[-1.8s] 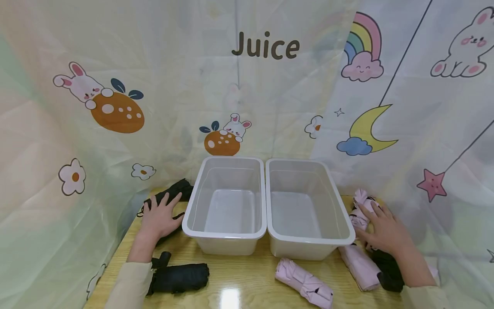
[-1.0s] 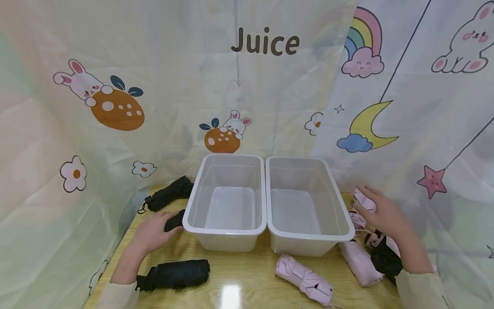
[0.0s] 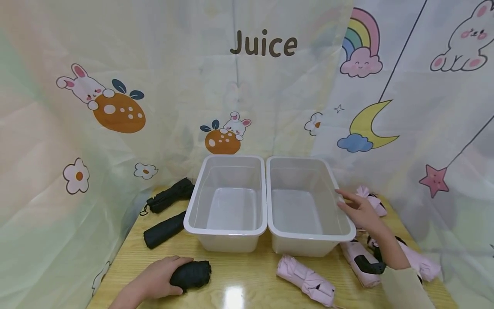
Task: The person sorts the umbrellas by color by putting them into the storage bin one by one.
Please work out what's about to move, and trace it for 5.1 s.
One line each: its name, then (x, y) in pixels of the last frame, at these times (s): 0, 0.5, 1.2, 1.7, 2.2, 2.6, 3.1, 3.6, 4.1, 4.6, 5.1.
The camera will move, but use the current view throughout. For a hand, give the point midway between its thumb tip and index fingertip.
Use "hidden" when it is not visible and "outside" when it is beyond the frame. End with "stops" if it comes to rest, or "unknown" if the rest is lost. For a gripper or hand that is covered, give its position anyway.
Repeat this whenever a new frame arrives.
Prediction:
black folded umbrella: (179, 276) (176, 273) (171, 267) (151, 251) (141, 222) (156, 193) (188, 174) (210, 165) (230, 167) (234, 172) (235, 178)
left hand: (190, 278) (187, 276) (180, 268) (160, 250) (151, 220) (165, 194) (198, 174) (222, 166) (240, 168) (244, 174) (243, 180)

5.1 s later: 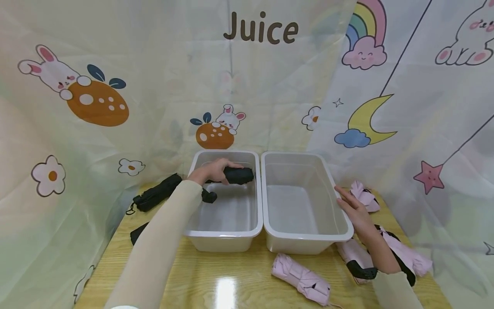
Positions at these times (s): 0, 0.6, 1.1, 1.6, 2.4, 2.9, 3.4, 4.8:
black folded umbrella: (228, 175) (229, 181) (229, 189) stops
black folded umbrella: (142, 233) (142, 233) (142, 233) (142, 233) (142, 233) (142, 233) (152, 235) (143, 228)
left hand: (237, 177) (236, 184) (236, 190) (238, 187) (190, 166) (164, 209) (171, 225) (156, 220)

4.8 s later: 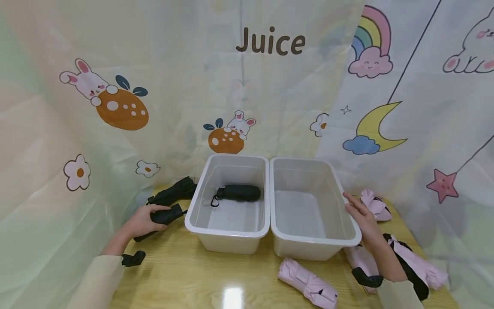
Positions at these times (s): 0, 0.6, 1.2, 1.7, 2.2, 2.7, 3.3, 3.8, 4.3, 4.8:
black folded umbrella: (158, 222) (159, 182) (214, 171) (235, 183) (236, 195) (235, 199) (237, 201) (238, 201) (237, 204) (238, 205)
left hand: (168, 219) (173, 181) (227, 173) (246, 185) (245, 197) (246, 202) (248, 203) (250, 203) (248, 200) (247, 186)

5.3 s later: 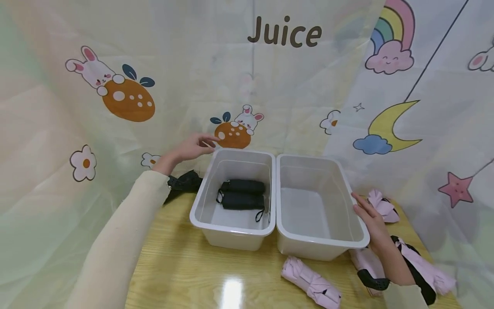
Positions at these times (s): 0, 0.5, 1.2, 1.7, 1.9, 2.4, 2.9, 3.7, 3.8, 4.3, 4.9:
black folded umbrella: (181, 185) (181, 185) (180, 186) (181, 187) (181, 186) (179, 189) (175, 168) (217, 154) (225, 155) (241, 167) (246, 176)
left hand: (218, 147) (180, 160) (181, 185) (190, 186) (191, 186) (187, 184) (184, 164) (227, 153) (233, 154) (250, 168) (256, 178)

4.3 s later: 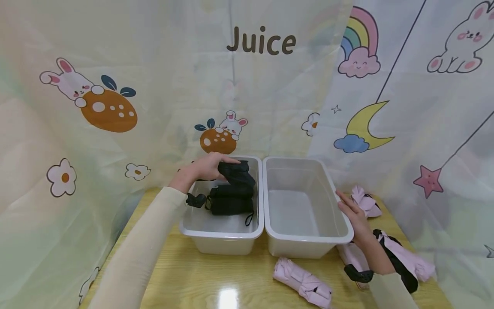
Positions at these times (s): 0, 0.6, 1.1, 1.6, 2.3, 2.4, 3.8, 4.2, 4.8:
black folded umbrella: (226, 172) (232, 180) (231, 185) (232, 188) (233, 192) stops
left hand: (235, 172) (242, 182) (241, 187) (243, 191) (241, 192) (242, 194) (202, 179) (196, 188) (196, 190)

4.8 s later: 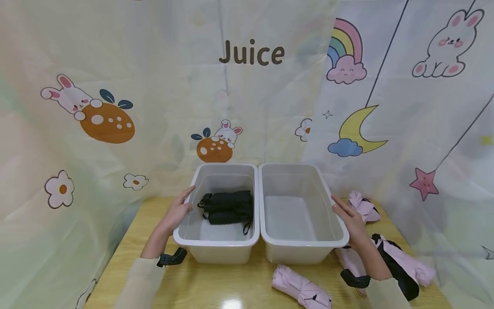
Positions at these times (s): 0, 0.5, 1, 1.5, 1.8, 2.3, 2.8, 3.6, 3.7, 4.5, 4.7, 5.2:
pink folded umbrella: (354, 269) (354, 269) (354, 269) (354, 269) (357, 269) (358, 269) (359, 271) (384, 224) (383, 216) (304, 171) (296, 174) (287, 183)
right hand: (336, 202) (339, 203) (359, 221) (345, 255) (344, 261) (346, 265) (351, 264) (379, 221) (378, 215) (301, 174) (293, 175) (286, 183)

